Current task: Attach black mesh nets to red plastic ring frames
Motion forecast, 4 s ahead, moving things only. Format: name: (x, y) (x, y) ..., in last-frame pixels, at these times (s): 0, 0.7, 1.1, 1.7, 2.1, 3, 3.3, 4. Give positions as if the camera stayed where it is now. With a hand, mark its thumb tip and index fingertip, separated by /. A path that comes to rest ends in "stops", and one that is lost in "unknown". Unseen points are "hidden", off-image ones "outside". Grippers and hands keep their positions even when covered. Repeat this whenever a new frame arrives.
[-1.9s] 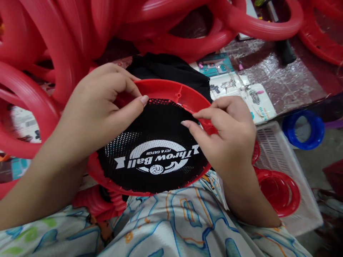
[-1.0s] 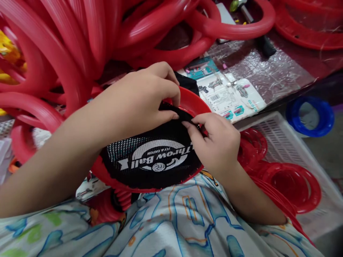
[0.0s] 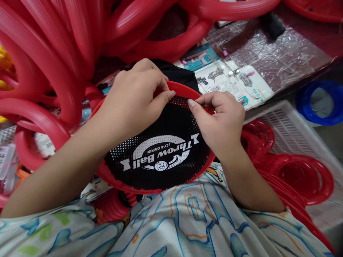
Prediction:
left hand: (169, 91)/(164, 96) (169, 94)/(163, 100) (167, 93)/(163, 99) (166, 94)/(161, 100) (167, 93)/(161, 100) (166, 94)/(161, 100) (182, 115)/(184, 102) (178, 91)/(183, 80)
right hand: (192, 98)/(194, 105) (192, 98)/(192, 104) (189, 96)/(190, 104) (199, 99)/(197, 103) (197, 120)/(199, 121) (202, 111)/(205, 120) (201, 112)/(203, 120) (211, 150)/(220, 136)

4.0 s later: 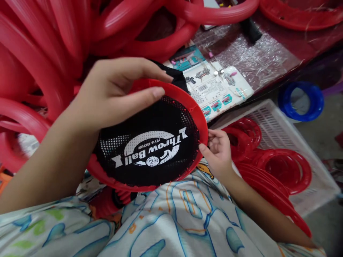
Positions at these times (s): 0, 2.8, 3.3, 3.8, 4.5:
red ring frame with black Throw Ball mesh: (145, 136) (99, 126) (92, 127) (85, 114) (71, 89)
left hand: (164, 87)/(168, 77) (68, 156)/(102, 129) (130, 189)/(124, 148) (158, 219)/(144, 157) (172, 211)/(161, 152)

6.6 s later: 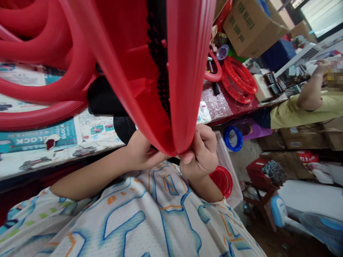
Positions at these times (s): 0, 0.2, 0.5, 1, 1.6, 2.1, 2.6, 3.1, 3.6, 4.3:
red ring frame with black Throw Ball mesh: hidden (157, 54) (178, 48) (170, 52) (143, 72) (131, 72) (130, 72) (133, 78) (130, 120) (144, 125)
red ribbed plastic cover ring: (190, 50) (208, 47) (222, 40) (192, 51) (154, 72) (141, 70) (138, 69) (137, 78) (130, 117) (144, 123)
right hand: (183, 157)/(197, 129) (188, 154)/(191, 129) (194, 146)/(196, 123) (182, 138)/(188, 115) (155, 138)/(151, 125) (152, 141)/(155, 112) (149, 135)/(149, 108) (136, 135)/(131, 109) (174, 95)/(175, 58) (175, 107)/(177, 78)

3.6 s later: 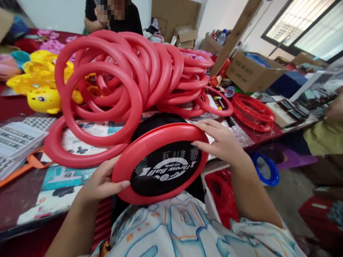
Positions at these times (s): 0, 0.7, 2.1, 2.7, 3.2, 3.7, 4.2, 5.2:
red ring frame with black Throw Ball mesh: (162, 164) (169, 166) (177, 203) (178, 202) (176, 193) (166, 198) (155, 202) (132, 213)
red ribbed plastic cover ring: (162, 162) (170, 164) (176, 195) (177, 194) (175, 188) (166, 194) (155, 196) (131, 205)
left hand: (129, 180)/(136, 158) (137, 171)/(137, 156) (144, 220)/(149, 193) (177, 219)/(173, 190) (178, 203)/(166, 187) (150, 212)/(144, 191) (148, 217)/(136, 194) (92, 237)/(98, 204)
right hand: (193, 142)/(193, 119) (194, 149)/(194, 127) (201, 194)/(198, 179) (191, 199)/(186, 186) (184, 191)/(185, 181) (186, 195)/(187, 182) (172, 212)/(169, 182) (153, 226)/(154, 189)

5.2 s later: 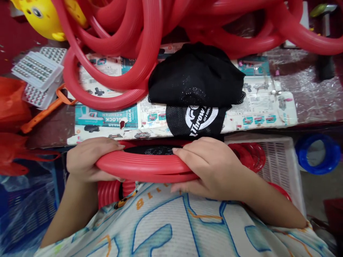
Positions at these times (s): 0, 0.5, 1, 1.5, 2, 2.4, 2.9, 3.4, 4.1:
red ring frame with black Throw Ball mesh: (149, 167) (150, 168) (144, 167) (157, 169) (167, 148) (169, 160) (170, 169) (173, 163) (191, 164)
red ribbed plastic cover ring: (149, 160) (149, 161) (144, 157) (156, 163) (167, 142) (169, 152) (170, 160) (173, 157) (191, 159)
left hand: (116, 174)/(121, 149) (122, 179)/(124, 149) (117, 171)/(118, 143) (127, 182)/(129, 148) (133, 155)/(137, 139) (164, 174)/(149, 141) (136, 179)/(138, 145) (148, 176)/(149, 147) (184, 178)/(185, 149)
right hand: (169, 192)/(175, 151) (174, 200)/(170, 156) (171, 179)/(162, 144) (176, 187)/(182, 162) (201, 153)/(200, 139) (181, 171)/(181, 141) (195, 183)/(201, 156) (194, 178)/(189, 149) (206, 172)/(208, 155)

